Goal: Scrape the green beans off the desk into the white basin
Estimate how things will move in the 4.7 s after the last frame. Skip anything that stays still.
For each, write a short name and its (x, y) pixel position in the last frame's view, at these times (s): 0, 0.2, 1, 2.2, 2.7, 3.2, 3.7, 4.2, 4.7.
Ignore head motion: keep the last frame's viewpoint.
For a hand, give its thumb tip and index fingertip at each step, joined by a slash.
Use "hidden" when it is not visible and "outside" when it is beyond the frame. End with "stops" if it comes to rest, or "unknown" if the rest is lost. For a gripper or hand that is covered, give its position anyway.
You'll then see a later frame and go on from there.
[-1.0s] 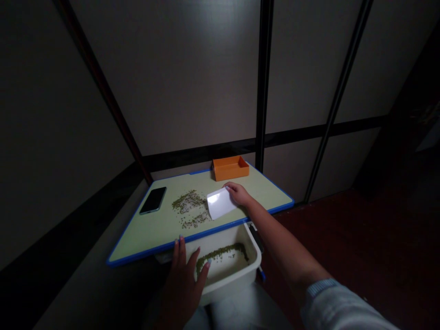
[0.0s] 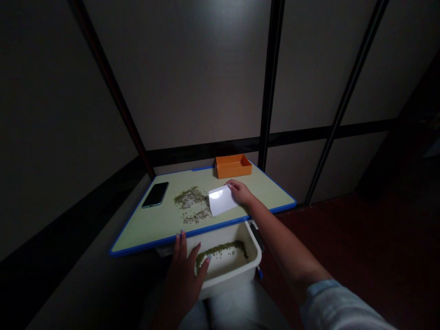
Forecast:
white scraper card: (221, 200) (221, 200) (220, 201) (221, 203) (222, 207) (222, 210) (222, 210) (223, 203) (227, 195)
right hand: (229, 185)/(225, 187) (228, 186)/(225, 188) (227, 187)/(224, 188) (226, 189)/(224, 190) (224, 194)/(223, 194) (225, 199)/(226, 198) (224, 201)/(227, 198) (228, 191)/(231, 192) (237, 183)/(241, 189)

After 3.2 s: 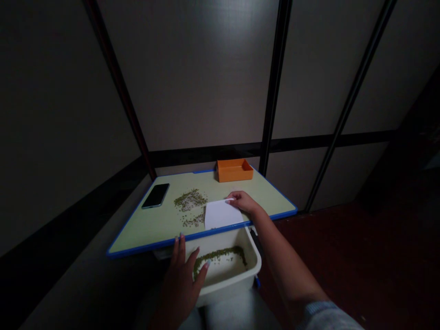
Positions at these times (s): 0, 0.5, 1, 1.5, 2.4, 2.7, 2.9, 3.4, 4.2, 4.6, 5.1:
white scraper card: (222, 214) (222, 214) (224, 207) (228, 199) (206, 236) (204, 235) (203, 234) (210, 228) (212, 229) (211, 228) (214, 225)
right hand: (225, 203)/(227, 202) (225, 205)/(228, 202) (229, 195)/(232, 196) (238, 188)/(242, 194) (219, 244)/(216, 245) (215, 247)/(207, 242) (216, 246)/(206, 240) (223, 241)/(211, 234) (218, 245)/(213, 235) (218, 244)/(213, 234) (221, 240)/(214, 229)

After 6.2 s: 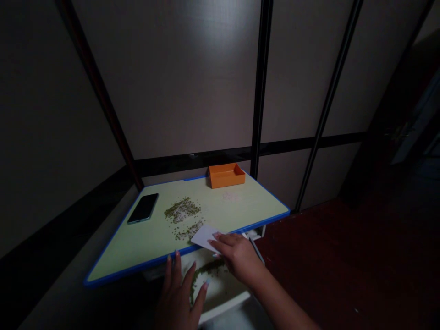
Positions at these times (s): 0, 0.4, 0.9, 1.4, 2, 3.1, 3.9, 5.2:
white scraper card: (207, 238) (208, 234) (214, 223) (220, 209) (227, 200) (217, 204) (221, 195) (219, 212)
right hand: (217, 254)/(208, 242) (217, 250)/(208, 237) (225, 232)/(215, 223) (229, 215)/(219, 208) (231, 203)/(224, 199) (223, 208)/(216, 202) (228, 189)/(227, 192) (222, 198)/(229, 202)

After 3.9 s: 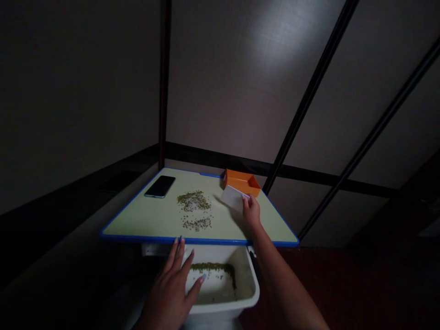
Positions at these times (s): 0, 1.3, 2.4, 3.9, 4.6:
white scraper card: (234, 199) (228, 214) (237, 217) stops
right hand: (243, 196)/(241, 199) (236, 203)/(239, 209) (247, 205)/(249, 213) stops

